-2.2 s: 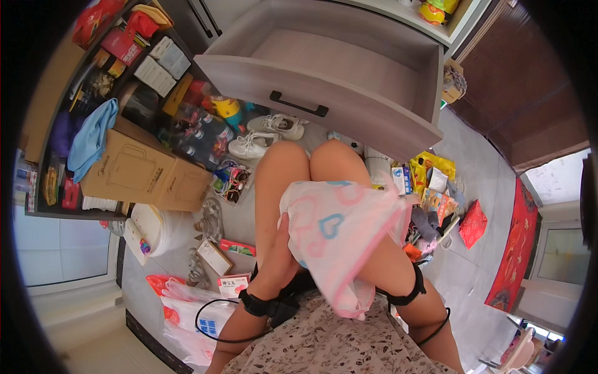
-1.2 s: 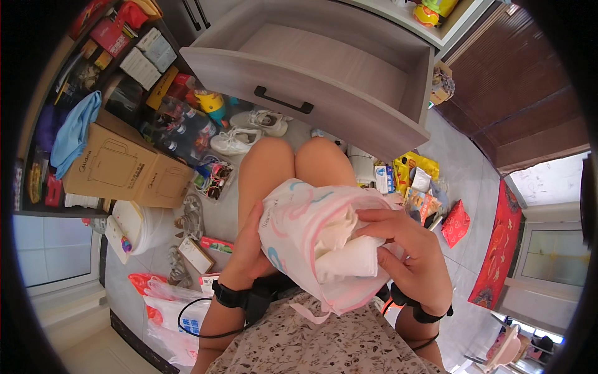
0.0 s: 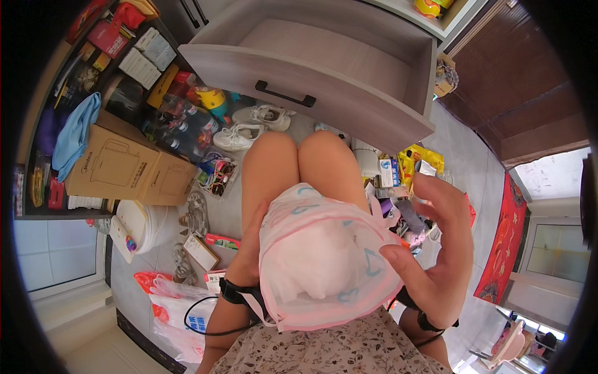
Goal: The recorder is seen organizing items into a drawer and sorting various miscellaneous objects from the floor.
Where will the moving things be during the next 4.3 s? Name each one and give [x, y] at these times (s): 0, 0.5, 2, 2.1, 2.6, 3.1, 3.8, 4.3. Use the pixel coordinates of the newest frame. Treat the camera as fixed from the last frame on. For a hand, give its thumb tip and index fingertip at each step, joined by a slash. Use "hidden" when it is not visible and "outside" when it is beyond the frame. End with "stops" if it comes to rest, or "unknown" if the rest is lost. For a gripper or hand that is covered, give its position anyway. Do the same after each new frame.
white plastic bag with hearts and pink drawstring: [327, 259] [332, 265] [341, 235] stops
gray-lilac plastic mailer bag: hidden hidden [409, 290] [409, 287] [456, 224] [335, 211] [133, 242] hidden
orange plastic mailer bag: [403, 257] [403, 257] [403, 257] [403, 257] [403, 257] [403, 257] [392, 277] [475, 253]
left hand: [272, 201]/[311, 206] [238, 226]/[266, 214] [238, 184]/[236, 187] [241, 190]/[239, 191] [270, 203]/[272, 203] [329, 204]/[320, 195] [148, 259]/[137, 246] [153, 224]/[145, 214]
right hand: [376, 253]/[406, 193] [380, 223]/[378, 213] [415, 291]/[408, 296] [419, 291]/[414, 295] [477, 246]/[477, 239] [428, 216]/[425, 201] [382, 270]/[394, 270] [476, 262]/[476, 257]

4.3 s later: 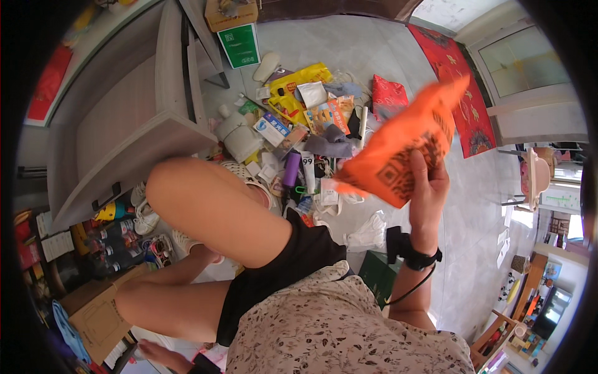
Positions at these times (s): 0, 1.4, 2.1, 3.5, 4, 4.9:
wrapped beige face mask: [366, 233] [367, 227] [357, 158] [214, 225] [203, 235] hidden
orange printed packet: [327, 116] [327, 116] [327, 116] [327, 116] [319, 119] [308, 124]
left hand: [145, 338]/[139, 335] [169, 353]/[165, 357] [125, 303]/[110, 294] [187, 256]/[175, 235] [168, 225]/[153, 207] [172, 257]/[143, 241]
right hand: [413, 162]/[411, 154] [350, 227]/[368, 237] [358, 176]/[352, 159] [205, 235]/[202, 210] [290, 83]/[293, 75] [323, 122]/[332, 116]

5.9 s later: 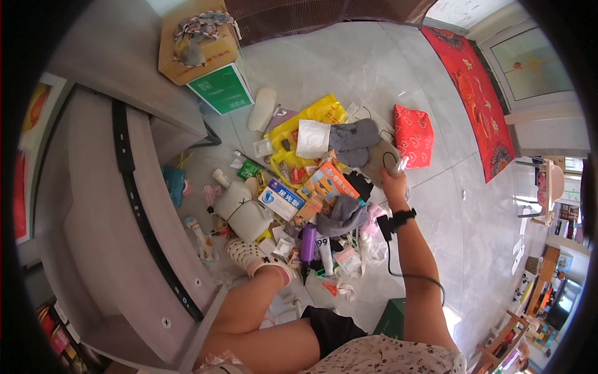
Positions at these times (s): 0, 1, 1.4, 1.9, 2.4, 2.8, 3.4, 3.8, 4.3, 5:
wrapped beige face mask: [384, 162] outside hidden hidden hidden hidden hidden hidden hidden hidden
wrapped beige face mask: hidden hidden hidden hidden hidden hidden [381, 132] [392, 147] [282, 346] [220, 368]
blue insole: [354, 134] [354, 134] [354, 134] [354, 134] [356, 137] [356, 138] [356, 138] [366, 159] stops
left hand: outside/[181, 358] outside outside outside [227, 357]/[198, 339] [292, 257]/[276, 246] [298, 251]/[289, 241] [283, 265]/[277, 252] [244, 345]/[239, 322] outside/[213, 373]
right hand: [384, 170]/[389, 169] outside outside [303, 251]/[290, 234] [366, 148]/[376, 135] [347, 148]/[357, 147] [359, 135]/[370, 135] [395, 172]/[395, 178] [354, 373]/outside outside

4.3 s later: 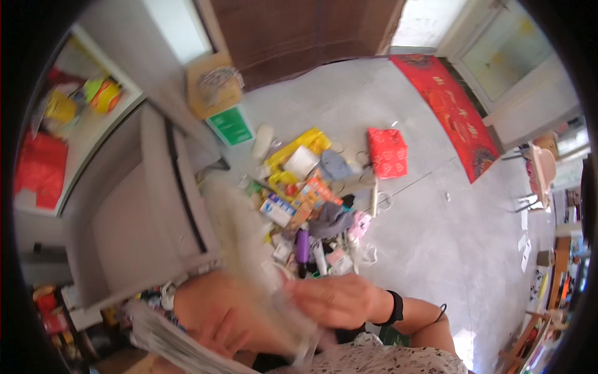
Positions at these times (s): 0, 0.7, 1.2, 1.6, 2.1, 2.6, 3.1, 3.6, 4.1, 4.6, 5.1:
wrapped beige face mask: [178, 344] [213, 358] [201, 361] [203, 361] [199, 328] hidden hidden hidden hidden hidden outside
wrapped beige face mask: [257, 257] [210, 317] [213, 336] hidden hidden hidden hidden hidden hidden hidden hidden
wrapped beige face mask: hidden [349, 162] [349, 162] [349, 162] [349, 162] [352, 162] [351, 155] [346, 152] [356, 157] [237, 322] hidden
left hand: [235, 307]/[233, 289] [197, 357]/[205, 335] [201, 369]/[197, 348] outside/[205, 347] [195, 318]/[191, 314] [289, 255]/[279, 254] stops
right hand: [321, 302]/[306, 298] [278, 341]/[253, 327] [245, 353]/[236, 340] [240, 352]/[239, 341] [353, 155]/[355, 158] [356, 164]/[360, 168] [354, 163]/[360, 149] [351, 165]/[356, 145] [361, 158]/[369, 153] [257, 317]/[250, 292] outside/[217, 355]

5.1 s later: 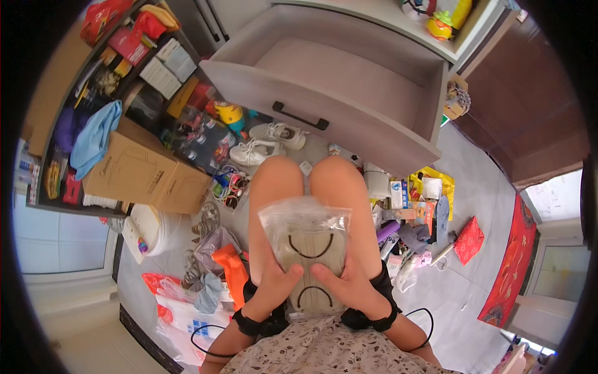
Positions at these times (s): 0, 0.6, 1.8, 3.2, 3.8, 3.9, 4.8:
wrapped beige face mask: [310, 260] [311, 282] [268, 228] [215, 197] [234, 195] [234, 198] [247, 154]
tied bundle of folded light gray fabric: [377, 181] [377, 181] [377, 181] [383, 191] [446, 246] [452, 252] [456, 184]
left hand: [300, 258]/[279, 224] [282, 259]/[314, 245] [259, 224]/[275, 213] [214, 190]/[224, 191] [234, 199]/[241, 188] [233, 198]/[243, 189] [237, 152]/[236, 138]
right hand: [311, 273]/[325, 227] [347, 193]/[285, 223] [288, 261]/[306, 221] [377, 192]/[392, 198] [432, 239]/[432, 226] [438, 241]/[440, 225] [484, 186]/[458, 170]

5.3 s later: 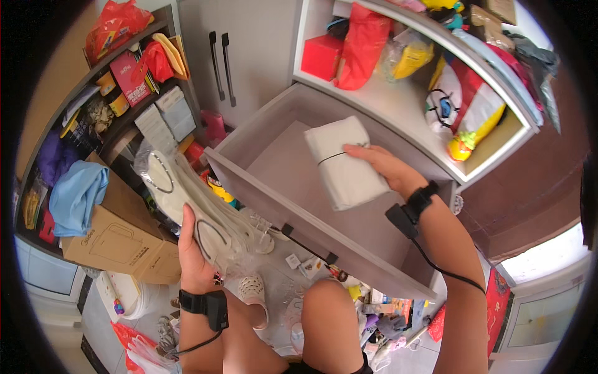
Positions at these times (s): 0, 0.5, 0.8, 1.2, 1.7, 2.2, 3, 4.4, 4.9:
wrapped beige face mask: [194, 213] [193, 211] [221, 205] [243, 181] [277, 175] [269, 171] stops
tied bundle of folded light gray fabric: [346, 162] [271, 186] [270, 176] hidden hidden hidden hidden hidden hidden
gray sock: [394, 326] [394, 326] [394, 326] [394, 326] [394, 326] [394, 326] [394, 326] outside [370, 369]
left hand: [186, 206]/[210, 192] [179, 207]/[198, 197] [206, 195]/[224, 187] [242, 195]/[256, 176] [276, 193]/[266, 173] [280, 196]/[270, 179] [269, 223]/[270, 199] [331, 347]/[332, 331] [335, 345]/[332, 328]
right hand: [347, 148]/[341, 157] [258, 184]/[270, 168] [278, 148]/[292, 144] [251, 199]/[259, 154] [271, 182]/[272, 157] [264, 169]/[280, 150] [425, 332]/[426, 329] outside [347, 338]/[357, 338]

